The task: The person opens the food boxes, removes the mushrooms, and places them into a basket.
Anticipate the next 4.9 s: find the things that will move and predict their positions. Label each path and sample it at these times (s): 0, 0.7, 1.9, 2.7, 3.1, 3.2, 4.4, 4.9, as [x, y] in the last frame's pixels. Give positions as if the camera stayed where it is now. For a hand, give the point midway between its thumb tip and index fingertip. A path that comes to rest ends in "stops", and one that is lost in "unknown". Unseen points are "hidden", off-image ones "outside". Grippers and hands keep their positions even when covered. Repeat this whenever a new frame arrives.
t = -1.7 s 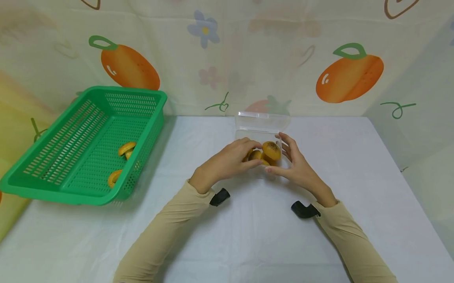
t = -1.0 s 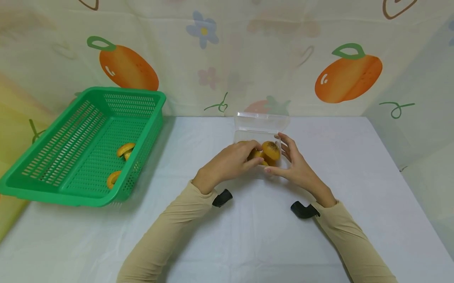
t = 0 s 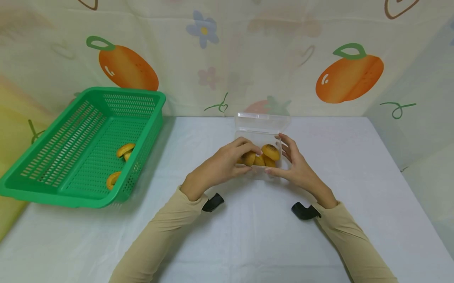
yellow mushroom with long stem: [248, 159] [243, 155] [200, 156] [160, 154] [145, 151] [142, 152] [109, 150] [109, 160]
left hand: [252, 162] [239, 157] [198, 158] [158, 155] [142, 152] [136, 152] [103, 151] [108, 158]

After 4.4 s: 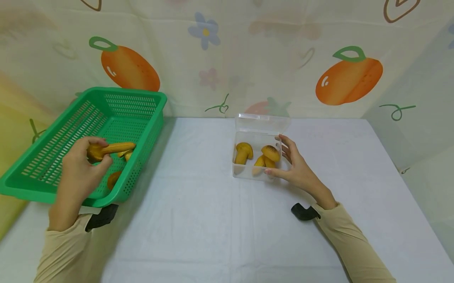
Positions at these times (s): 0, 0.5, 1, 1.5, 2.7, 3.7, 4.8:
yellow mushroom with long stem: [110, 149] [110, 159] [113, 164] stops
left hand: [104, 151] [109, 157] [115, 155] [126, 149] [168, 152] [214, 147] [253, 151]

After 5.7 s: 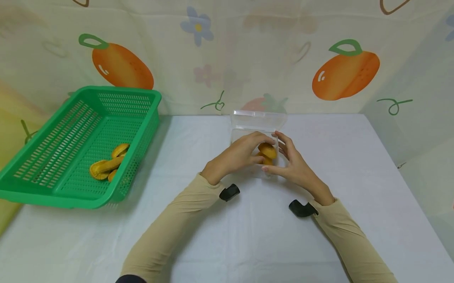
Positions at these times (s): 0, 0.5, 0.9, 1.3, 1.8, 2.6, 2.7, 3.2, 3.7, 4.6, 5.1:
yellow mushroom with tapered stem: [267, 153] [266, 154] [263, 153] [259, 151] [249, 148] [233, 147] [230, 147] [212, 145] [187, 137] [148, 135] [130, 140]
left hand: [265, 152] [267, 157] [263, 156] [258, 153] [249, 150] [228, 146] [225, 146] [206, 143] [180, 137] [144, 132] [125, 138]

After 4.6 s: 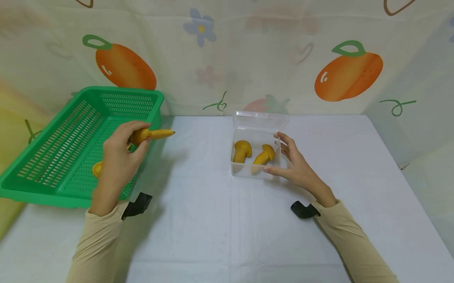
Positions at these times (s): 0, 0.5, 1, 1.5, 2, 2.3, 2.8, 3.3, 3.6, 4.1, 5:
yellow mushroom with tapered stem: [151, 135] [133, 141] [117, 140] [117, 147] [118, 149] stops
left hand: [146, 133] [128, 138] [112, 138] [114, 146] [115, 146] [120, 145] [129, 142] [150, 142] [171, 146] [199, 144] [234, 144]

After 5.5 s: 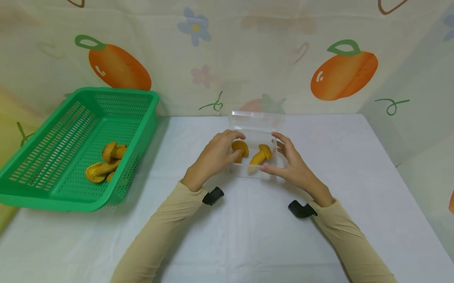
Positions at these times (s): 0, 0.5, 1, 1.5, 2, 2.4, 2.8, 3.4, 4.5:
yellow mushroom with thick stem: [239, 152] [240, 151] [242, 152] [242, 151] [239, 151] [244, 150] [235, 150] [229, 154] [210, 146]
left hand: [238, 145] [241, 148] [241, 151] [240, 150] [237, 150] [236, 142] [225, 143] [226, 154] [207, 147]

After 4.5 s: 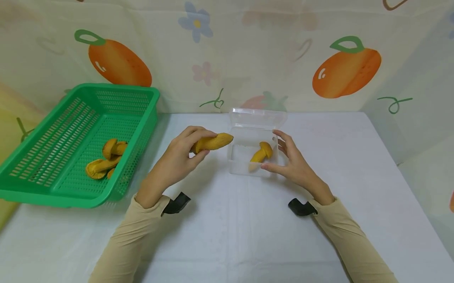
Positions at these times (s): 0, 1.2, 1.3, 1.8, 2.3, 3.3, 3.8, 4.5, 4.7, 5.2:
yellow mushroom with thick stem: [211, 143] [157, 141] [153, 142] [132, 147] [111, 146] [102, 155] [84, 185] stops
left hand: [208, 145] [154, 143] [150, 143] [130, 147] [110, 144] [94, 149] [98, 149] [119, 149] [124, 149] [138, 148]

